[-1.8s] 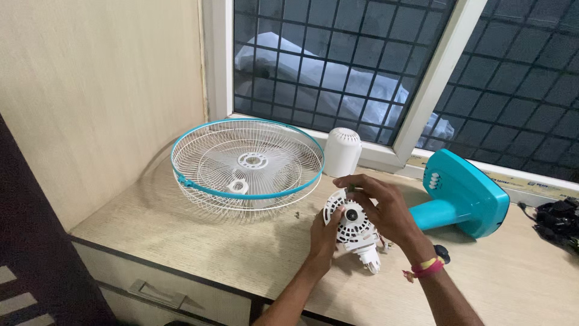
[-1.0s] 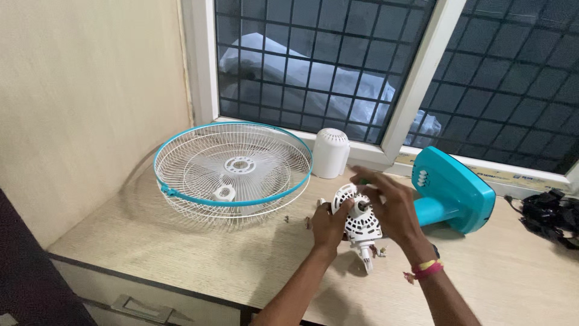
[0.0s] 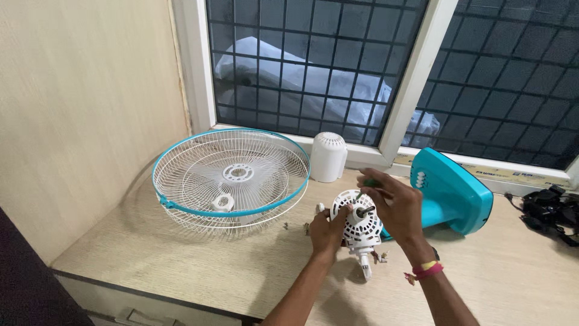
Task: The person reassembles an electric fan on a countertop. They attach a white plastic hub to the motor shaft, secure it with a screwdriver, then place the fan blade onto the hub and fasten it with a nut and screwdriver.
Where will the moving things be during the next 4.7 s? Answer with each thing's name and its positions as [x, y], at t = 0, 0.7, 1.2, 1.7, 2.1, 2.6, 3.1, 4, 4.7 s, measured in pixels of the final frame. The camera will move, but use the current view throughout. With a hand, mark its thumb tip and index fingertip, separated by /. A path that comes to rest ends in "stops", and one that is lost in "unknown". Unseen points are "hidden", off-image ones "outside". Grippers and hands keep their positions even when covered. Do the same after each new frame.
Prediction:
right hand: [363, 187]/[364, 167] [372, 186]/[376, 166] [366, 190]/[371, 170] [365, 191]/[364, 172] [369, 188]/[372, 168] [369, 184]/[372, 165] [368, 191]/[368, 166] [362, 193]/[362, 165] [367, 195]/[372, 171]

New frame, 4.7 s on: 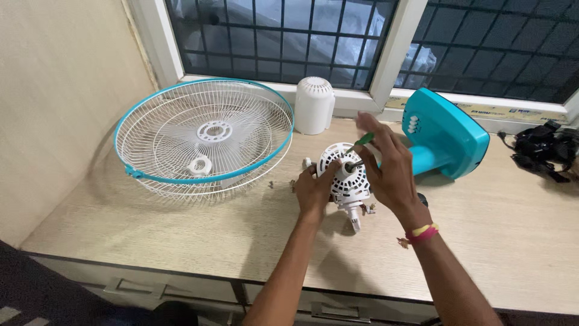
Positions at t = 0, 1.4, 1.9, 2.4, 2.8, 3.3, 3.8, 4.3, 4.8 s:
green-handled screwdriver: [360, 142] [358, 140] [354, 146] [356, 138] [351, 141] [418, 130] [380, 216] [409, 213] [409, 213]
left hand: [338, 162]/[334, 167] [336, 162]/[332, 169] [334, 158]/[335, 166] [337, 161]/[335, 164] [337, 162]/[333, 155] [338, 162]/[330, 158] [337, 165]/[325, 161] [286, 179]/[286, 172] [271, 192]/[271, 195]
right hand: [358, 146]/[363, 117] [362, 143]/[348, 131] [351, 150]/[351, 141] [362, 146]/[349, 123] [350, 149]/[348, 138] [414, 136]/[410, 139] [366, 225]/[376, 178] [353, 180]/[366, 153] [349, 184]/[363, 155]

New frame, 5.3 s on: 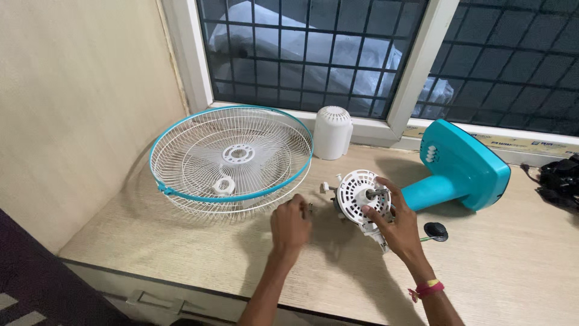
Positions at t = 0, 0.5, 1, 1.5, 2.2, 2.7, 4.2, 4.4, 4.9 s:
left hand: [304, 208]/[305, 206] [356, 204]/[359, 201] [353, 202]/[353, 201] [348, 199]/[329, 181] [347, 194]/[343, 183] [349, 191]/[349, 188] [351, 184]/[352, 184] [352, 185]/[351, 184] [352, 186]/[350, 189]
right hand: [363, 208]/[378, 181] [361, 208]/[377, 181] [359, 209]/[376, 180] [359, 208]/[376, 180] [360, 206]/[377, 180] [357, 203]/[370, 187] [359, 195]/[360, 189] [362, 197]/[361, 192] [364, 199]/[362, 193]

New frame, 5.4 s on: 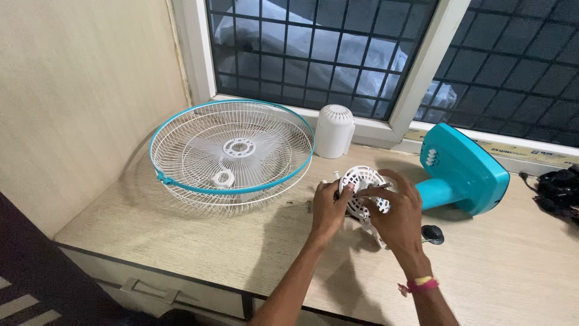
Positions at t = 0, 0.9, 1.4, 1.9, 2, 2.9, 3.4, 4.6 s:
green-handled screwdriver: [431, 227] [448, 197] [385, 185] [385, 184] [384, 184] [379, 185] [374, 183] [377, 187]
right hand: [363, 201]/[361, 193] [450, 198]/[455, 188] [391, 185]/[395, 170] [391, 185]/[397, 168] [391, 185]/[396, 169] [378, 186]/[381, 165] [375, 185]/[374, 160] [376, 185]/[386, 179]

